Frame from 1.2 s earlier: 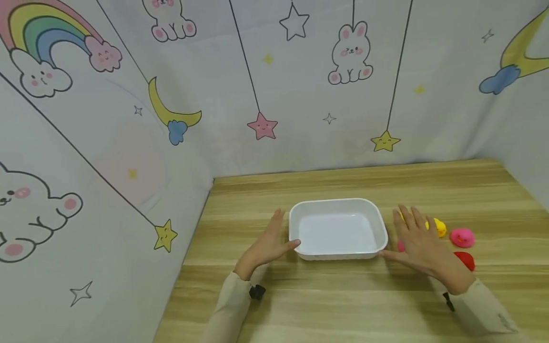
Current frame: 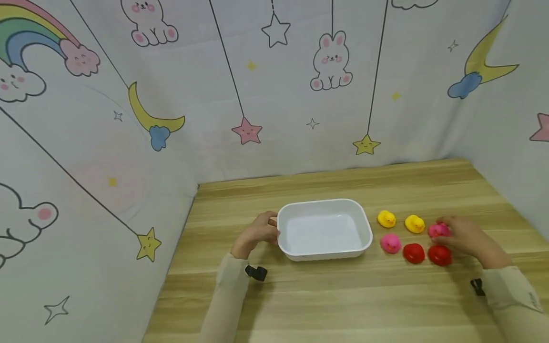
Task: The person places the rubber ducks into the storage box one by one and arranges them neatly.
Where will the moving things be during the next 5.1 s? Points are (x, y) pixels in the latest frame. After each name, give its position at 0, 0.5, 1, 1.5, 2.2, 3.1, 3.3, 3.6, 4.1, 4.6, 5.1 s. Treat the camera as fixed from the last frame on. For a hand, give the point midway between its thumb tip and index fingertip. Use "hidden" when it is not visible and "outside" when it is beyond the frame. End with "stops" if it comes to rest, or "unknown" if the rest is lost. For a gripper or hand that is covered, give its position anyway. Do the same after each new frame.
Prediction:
pink rubber duck: (439, 231) (436, 227) (414, 208) (380, 198) (339, 190) (298, 214) (294, 216) (295, 224) (295, 227) stops
right hand: (426, 231) (428, 226) (406, 208) (371, 199) (333, 192) (292, 214) (288, 219) (290, 226) (291, 229) (292, 226) (306, 204)

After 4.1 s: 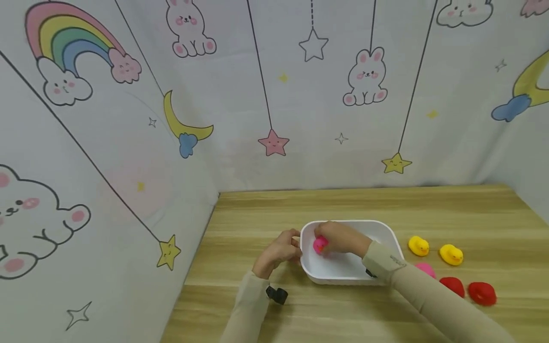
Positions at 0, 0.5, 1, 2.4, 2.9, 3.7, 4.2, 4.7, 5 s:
yellow rubber duck: (451, 254) (451, 254) (451, 254) (451, 252) (453, 251) (435, 229) (406, 221) (368, 221) (355, 222)
right hand: (315, 246) (316, 243) (333, 221) (439, 249) (442, 250) (422, 230) (396, 221) (359, 220) (346, 221)

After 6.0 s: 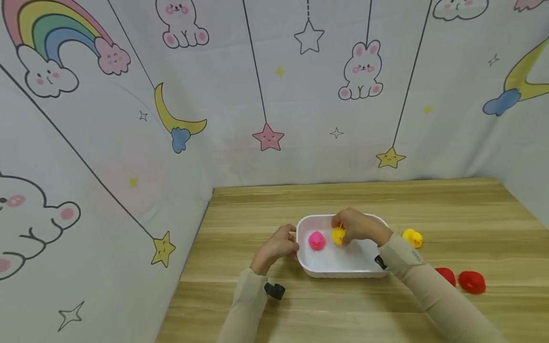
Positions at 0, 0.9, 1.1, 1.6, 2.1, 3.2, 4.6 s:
yellow rubber duck: (413, 238) (413, 238) (413, 238) (413, 238) (413, 238) (415, 237) (378, 221)
right hand: (331, 235) (332, 235) (336, 229) (357, 219) (388, 223) (405, 238) (368, 222)

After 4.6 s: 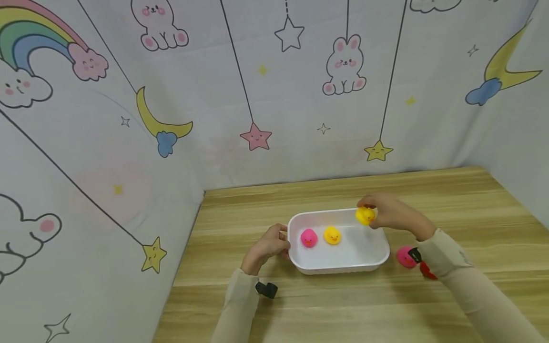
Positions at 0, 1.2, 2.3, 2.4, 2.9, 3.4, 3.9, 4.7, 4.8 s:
yellow rubber duck: (365, 215) (354, 231) stops
pink rubber duck: (406, 257) (406, 257) (406, 257) (406, 257) (410, 254) (410, 253) (409, 248) (386, 230) (383, 229)
right hand: (357, 216) (346, 230) (382, 232) (387, 237) (396, 253) (398, 252) (396, 245) (374, 228) (370, 228)

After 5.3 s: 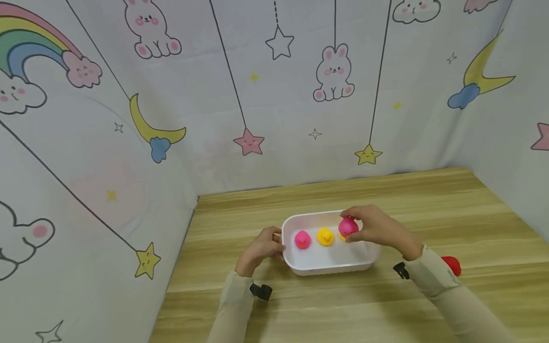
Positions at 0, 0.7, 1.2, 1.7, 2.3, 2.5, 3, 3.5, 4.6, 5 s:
pink rubber duck: (348, 228) (310, 245) (303, 256) stops
right hand: (337, 228) (302, 245) (295, 256) (295, 257) (295, 255) (296, 253) (316, 235) (343, 225) (410, 258) (411, 259)

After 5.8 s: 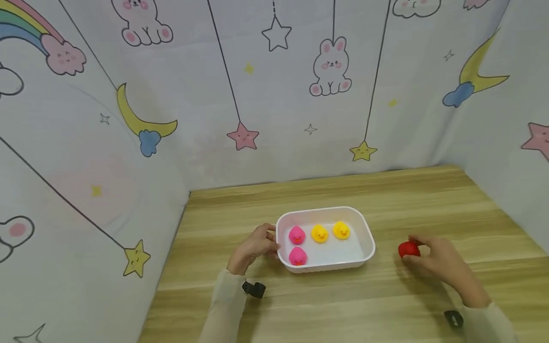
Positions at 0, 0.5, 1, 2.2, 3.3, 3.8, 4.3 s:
red rubber duck: (409, 251) (391, 234) (364, 231) (326, 252) stops
right hand: (397, 245) (383, 230) (356, 229) (316, 252) (336, 243) (363, 235) (409, 233)

